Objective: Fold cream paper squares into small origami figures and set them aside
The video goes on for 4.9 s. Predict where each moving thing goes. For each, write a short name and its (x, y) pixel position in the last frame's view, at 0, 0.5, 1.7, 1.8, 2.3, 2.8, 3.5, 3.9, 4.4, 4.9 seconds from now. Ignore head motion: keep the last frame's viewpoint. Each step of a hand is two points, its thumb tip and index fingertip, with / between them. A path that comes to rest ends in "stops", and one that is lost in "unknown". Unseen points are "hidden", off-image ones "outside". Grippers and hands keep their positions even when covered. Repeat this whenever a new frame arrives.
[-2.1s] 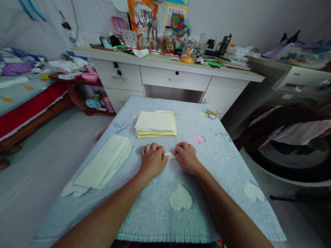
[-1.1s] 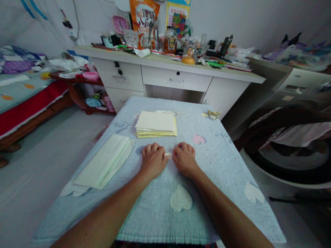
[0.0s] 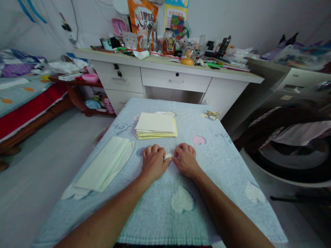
left hand: (169, 158)/(165, 157) (168, 159)/(165, 157) (171, 158)/(171, 153) (171, 158)/(172, 152) (171, 158)/(172, 153) (170, 161)/(172, 154) (168, 157)/(169, 151) (167, 154)/(165, 148) (171, 158)/(168, 149) (172, 158)/(169, 158)
right hand: (173, 157)/(175, 155) (172, 158)/(175, 155) (175, 155)/(176, 156) (175, 155)/(177, 154) (173, 158)/(174, 157) (172, 159)/(174, 159) (176, 160)/(169, 155) (176, 161)/(167, 155) (170, 158)/(171, 158) (171, 157)/(172, 158)

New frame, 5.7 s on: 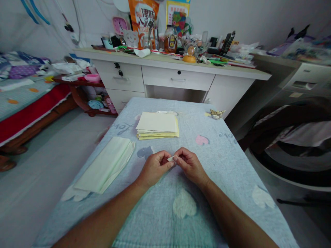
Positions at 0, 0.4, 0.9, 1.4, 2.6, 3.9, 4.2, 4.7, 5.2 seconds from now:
left hand: (175, 162)/(172, 162) (175, 163)/(170, 164) (172, 159)/(169, 159) (171, 162)/(173, 161) (169, 166)/(171, 166) (170, 164)/(171, 166) (171, 162)/(171, 165) stops
right hand: (174, 158)/(175, 160) (173, 158)/(174, 161) (175, 158)/(174, 158) (174, 160)/(175, 160) (173, 165)/(172, 165) (173, 163)/(172, 165) (173, 163)/(172, 164) (174, 162)/(175, 163) (174, 160)/(175, 162)

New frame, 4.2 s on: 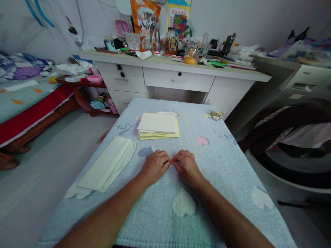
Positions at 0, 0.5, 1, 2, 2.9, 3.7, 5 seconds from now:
left hand: (171, 162)/(171, 165) (171, 161)/(169, 164) (169, 162)/(167, 163) (167, 159)/(166, 161) (170, 160)/(166, 160) (167, 156)/(167, 158) (170, 157)/(170, 158)
right hand: (173, 163)/(172, 164) (174, 162)/(175, 163) (174, 160)/(175, 163) (174, 159)/(176, 161) (174, 160)/(175, 158) (173, 160)/(175, 159) (173, 160)/(174, 162)

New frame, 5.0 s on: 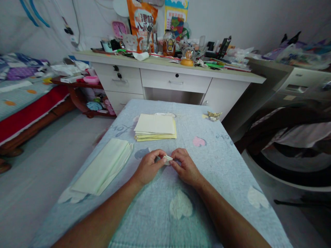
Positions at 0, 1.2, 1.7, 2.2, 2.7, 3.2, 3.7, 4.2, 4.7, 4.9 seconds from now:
small folded cream paper: (168, 160) (167, 165) (170, 159) (170, 161) (169, 166) (170, 165) stops
left hand: (166, 159)/(167, 160) (168, 164)/(168, 163) (167, 159)/(167, 158) (165, 161)/(168, 162) (164, 167)/(167, 167) (167, 167)/(167, 169) (168, 166)/(168, 168) (167, 163)/(166, 166) (167, 163)/(164, 165) (167, 163)/(164, 165)
right hand: (169, 162)/(170, 164) (168, 164)/(171, 169) (172, 161)/(172, 161) (175, 164)/(170, 161) (175, 169)/(169, 166) (174, 168)/(172, 165) (172, 166)/(171, 166) (173, 164)/(173, 164) stops

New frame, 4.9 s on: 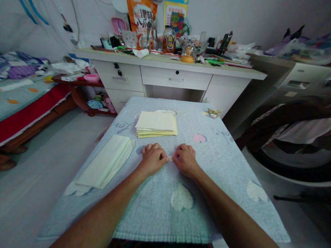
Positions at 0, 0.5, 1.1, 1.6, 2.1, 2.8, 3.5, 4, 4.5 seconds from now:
right hand: (173, 157)/(175, 159) (170, 158)/(175, 159) (170, 158)/(172, 151) (176, 156)/(175, 149) (172, 157)/(172, 143) (171, 158)/(170, 142) (172, 160)/(174, 148) (174, 160)/(173, 157) (172, 160)/(170, 158)

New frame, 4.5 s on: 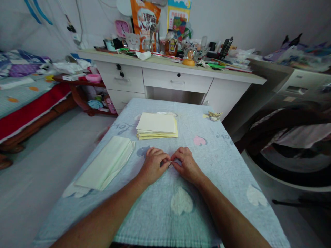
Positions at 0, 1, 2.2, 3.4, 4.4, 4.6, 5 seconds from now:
small folded cream paper: (170, 163) (171, 156) stops
left hand: (170, 163)/(170, 163) (167, 156)/(168, 156) (166, 156)/(167, 157) (169, 159)/(169, 155) stops
right hand: (172, 162)/(170, 161) (177, 158)/(175, 159) (178, 156)/(176, 158) (177, 160)/(176, 157) (174, 160)/(174, 159) stops

